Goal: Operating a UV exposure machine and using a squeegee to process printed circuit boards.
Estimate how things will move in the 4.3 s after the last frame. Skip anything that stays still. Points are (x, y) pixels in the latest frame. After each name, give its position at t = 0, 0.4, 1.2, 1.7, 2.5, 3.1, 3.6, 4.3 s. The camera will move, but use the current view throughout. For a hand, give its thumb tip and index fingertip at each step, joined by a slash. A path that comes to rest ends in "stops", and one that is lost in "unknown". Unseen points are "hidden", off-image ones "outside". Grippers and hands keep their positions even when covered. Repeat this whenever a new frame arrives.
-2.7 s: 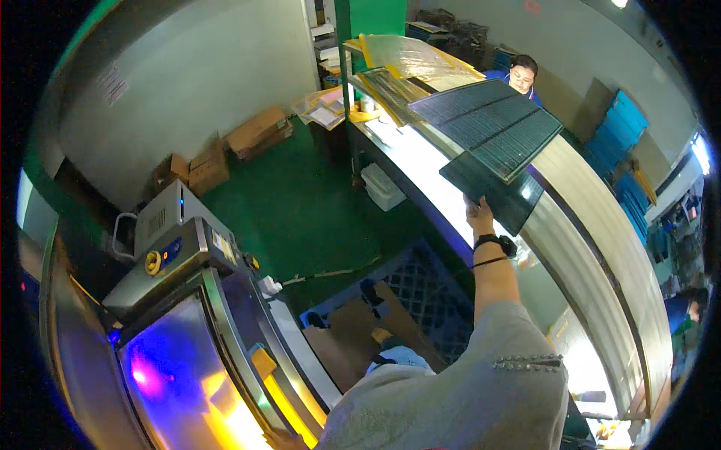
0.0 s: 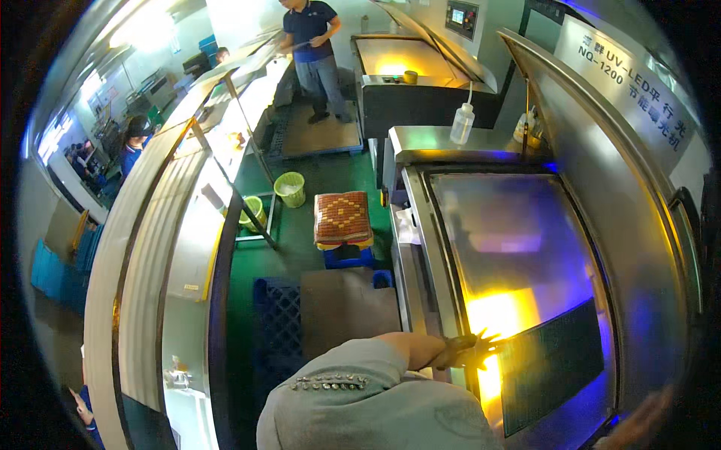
steel-framed exposure tray lid: hidden (630, 244) (553, 321) (588, 363) (503, 324) stops
left hand: (484, 374)/(504, 349) (542, 372)/(547, 353) (439, 336)/(434, 340) (489, 388)/(498, 392) outside unknown

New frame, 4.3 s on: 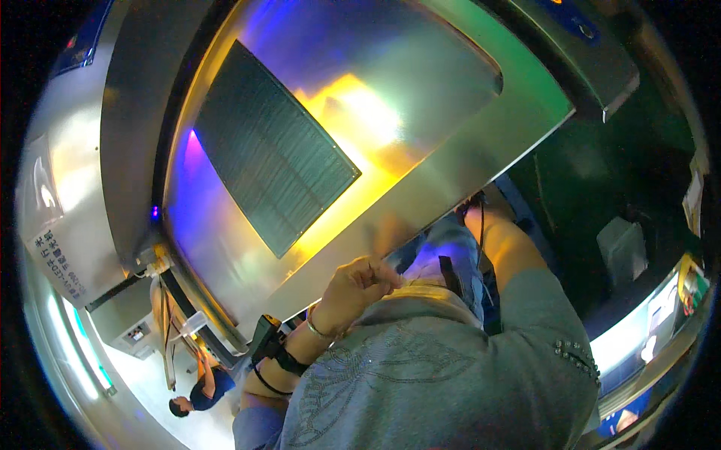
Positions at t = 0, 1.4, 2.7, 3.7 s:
yellow squeegee: hidden (470, 241) (367, 162) (348, 221)
left hand: (391, 287)/(393, 280) (312, 315)/(320, 319) (311, 279)/(321, 272) (318, 284)/(330, 277)
right hand: (436, 192)/(438, 173) (487, 273)/(484, 257) (414, 123)/(404, 110) (391, 201)/(358, 190)

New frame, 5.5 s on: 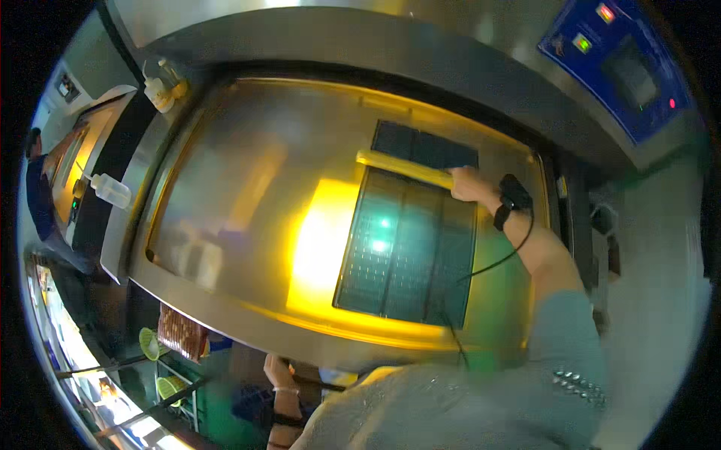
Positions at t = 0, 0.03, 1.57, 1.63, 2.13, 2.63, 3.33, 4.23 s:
yellow squeegee: (408, 170) (407, 183) (457, 366) (455, 362) (462, 358) (470, 354) (439, 326) (435, 329)
left hand: (276, 350)/(283, 355) (276, 349)/(284, 354) (277, 330)/(278, 342) (278, 331)/(279, 342) (290, 329)/(290, 341) (284, 343)/(293, 355) (292, 355)/(305, 357) (257, 337)/(263, 346)
right hand: (458, 184)/(453, 175) (456, 201)/(450, 193) (434, 352)/(438, 348) (431, 345)/(434, 339) (570, 354)/(575, 351) (569, 349)/(573, 346) (451, 338)/(446, 332) (375, 321)/(373, 315)

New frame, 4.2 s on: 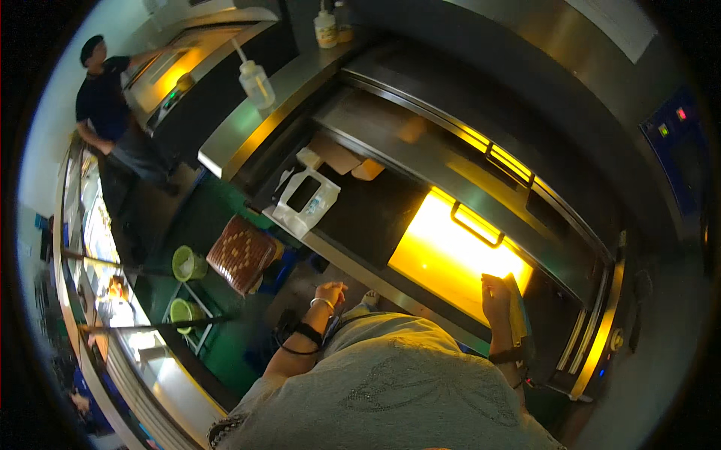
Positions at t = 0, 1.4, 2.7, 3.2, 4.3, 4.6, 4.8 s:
yellow squeegee: (516, 312) (515, 358) hidden hidden hidden hidden hidden
perforated green circuit board: hidden (456, 193) (456, 193) (456, 193) (461, 201) (448, 212) (467, 222)
steel-framed exposure tray lid: hidden (442, 194) (522, 82) (485, 55) stops
left hand: (345, 282)/(346, 292) (307, 296)/(309, 306) (316, 284)/(314, 293) (365, 194)/(366, 206) (384, 212)/(384, 217) (374, 235)/(373, 232) (399, 235)/(401, 245)
right hand: (485, 283)/(484, 278) (420, 333)/(424, 325) (668, 173)/(679, 154) (484, 272)/(488, 269) (474, 274)/(477, 275) (487, 276)/(487, 279) (499, 281)/(499, 285)

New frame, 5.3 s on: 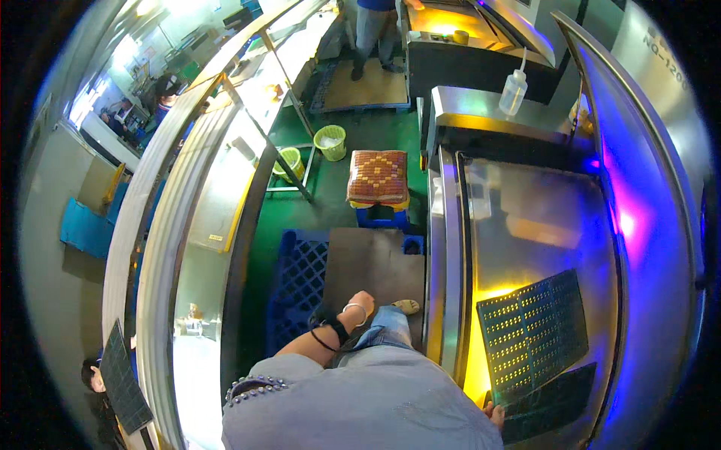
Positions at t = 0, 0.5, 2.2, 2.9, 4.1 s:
perforated green circuit board: (534, 334) (526, 338) (520, 336) (525, 398) (533, 398)
narrow green circuit board with rectangles: (550, 405) (550, 405) (550, 405) (550, 405) (581, 402)
left hand: (374, 300)/(370, 302) (355, 318)/(348, 318) (404, 303)/(401, 300) (498, 331)/(493, 321) (505, 359)/(502, 354)
right hand: (505, 401)/(499, 403) (492, 408)/(487, 412) (488, 401)/(482, 405) (482, 434)/(495, 432) (482, 425)/(491, 425)

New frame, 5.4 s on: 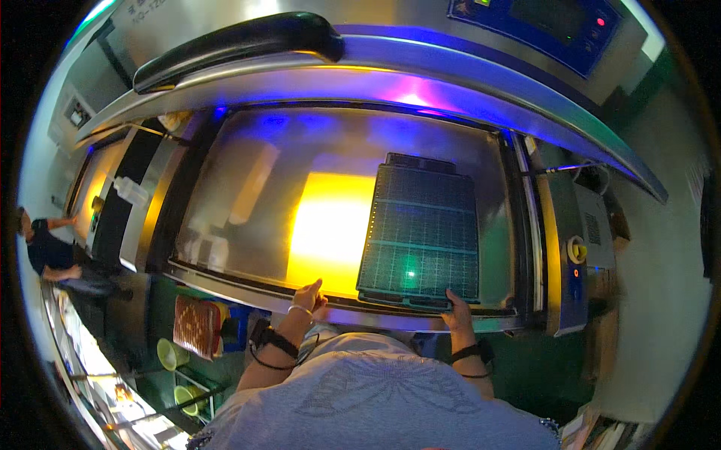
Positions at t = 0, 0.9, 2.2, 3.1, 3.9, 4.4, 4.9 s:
perforated green circuit board: (420, 236) (433, 357) outside outside hidden hidden hidden
narrow green circuit board with rectangles: (420, 225) (514, 393) hidden hidden hidden hidden hidden
green circuit board with light grid: hidden hidden hidden hidden outside outside (348, 295)
teal fine-patterned circuit board: hidden hidden hidden hidden hidden outside (405, 261)
left hand: (319, 280)/(318, 293) (334, 260)/(336, 262) (363, 299)/(359, 303) (369, 315)/(370, 317) (380, 338)/(374, 341) (358, 329)/(358, 329) (334, 227)/(350, 240)
right hand: (450, 292)/(447, 290) (388, 421)/(396, 413) outside outside outside outside (389, 341)/(393, 333)

